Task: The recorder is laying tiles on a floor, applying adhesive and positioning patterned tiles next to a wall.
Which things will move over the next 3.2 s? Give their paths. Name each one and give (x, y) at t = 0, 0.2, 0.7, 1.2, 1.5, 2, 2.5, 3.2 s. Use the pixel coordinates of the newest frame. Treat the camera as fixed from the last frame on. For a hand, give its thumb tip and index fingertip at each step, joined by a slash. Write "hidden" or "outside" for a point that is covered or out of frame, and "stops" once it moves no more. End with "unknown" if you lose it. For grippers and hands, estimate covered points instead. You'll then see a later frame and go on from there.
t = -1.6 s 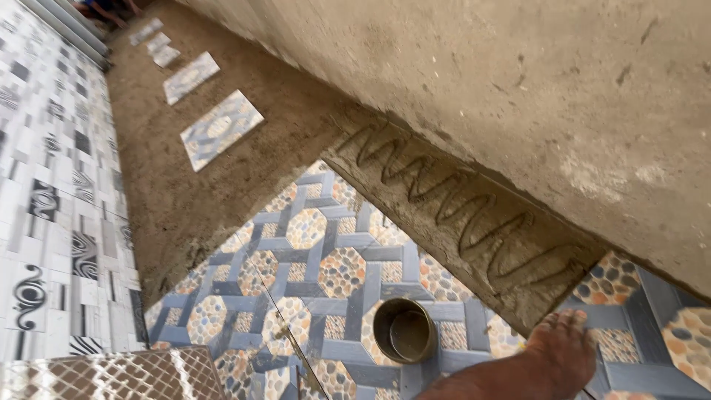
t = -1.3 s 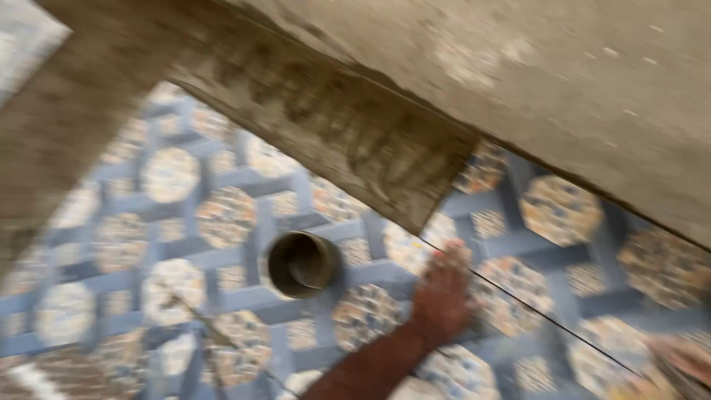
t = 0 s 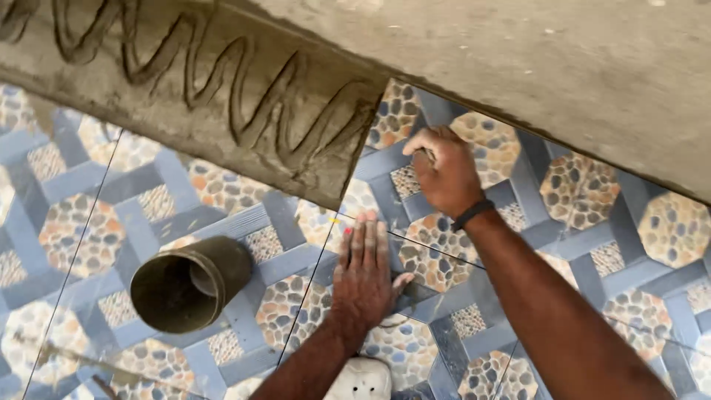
small mortar-stained tapping tool with yellow end: (428, 157) (439, 147) (506, 147) (556, 174) (541, 187) (531, 183) (528, 163) (527, 177)
left hand: (412, 274)/(377, 222) (414, 275)/(390, 226) (391, 253)/(420, 181) (392, 241)/(435, 173) (390, 233)/(437, 171) (377, 210)/(422, 147) (380, 228)/(430, 146) (392, 219)/(440, 144)
right hand: (418, 146)/(410, 144) (433, 138)/(422, 136) (495, 139)/(500, 120) (551, 170)/(559, 164) (538, 176)/(552, 158) (520, 172)/(524, 169) (517, 157)/(526, 155) (513, 166)/(519, 156)

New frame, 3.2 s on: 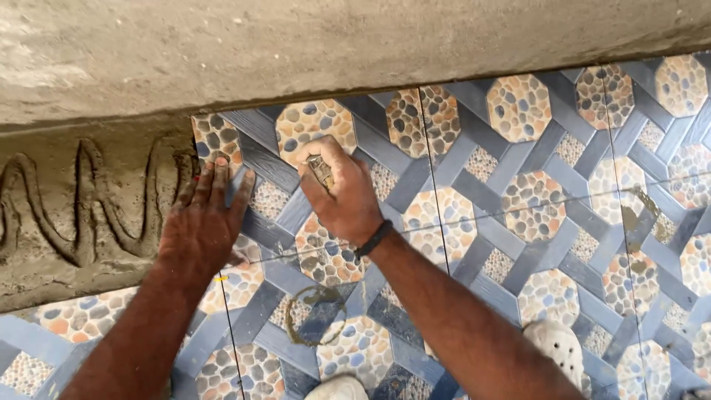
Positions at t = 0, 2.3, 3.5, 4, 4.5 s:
small mortar-stained tapping tool with yellow end: (321, 173) (328, 155) (304, 204) (279, 222) (319, 194)
left hand: (245, 262)/(250, 171) (235, 276)/(262, 200) outside (293, 344)/(252, 306) (310, 341)/(260, 305)
right hand: (303, 170)/(303, 158) (311, 168)/(312, 159) (302, 243)/(290, 201) (262, 224)/(268, 201) (307, 181)/(324, 172)

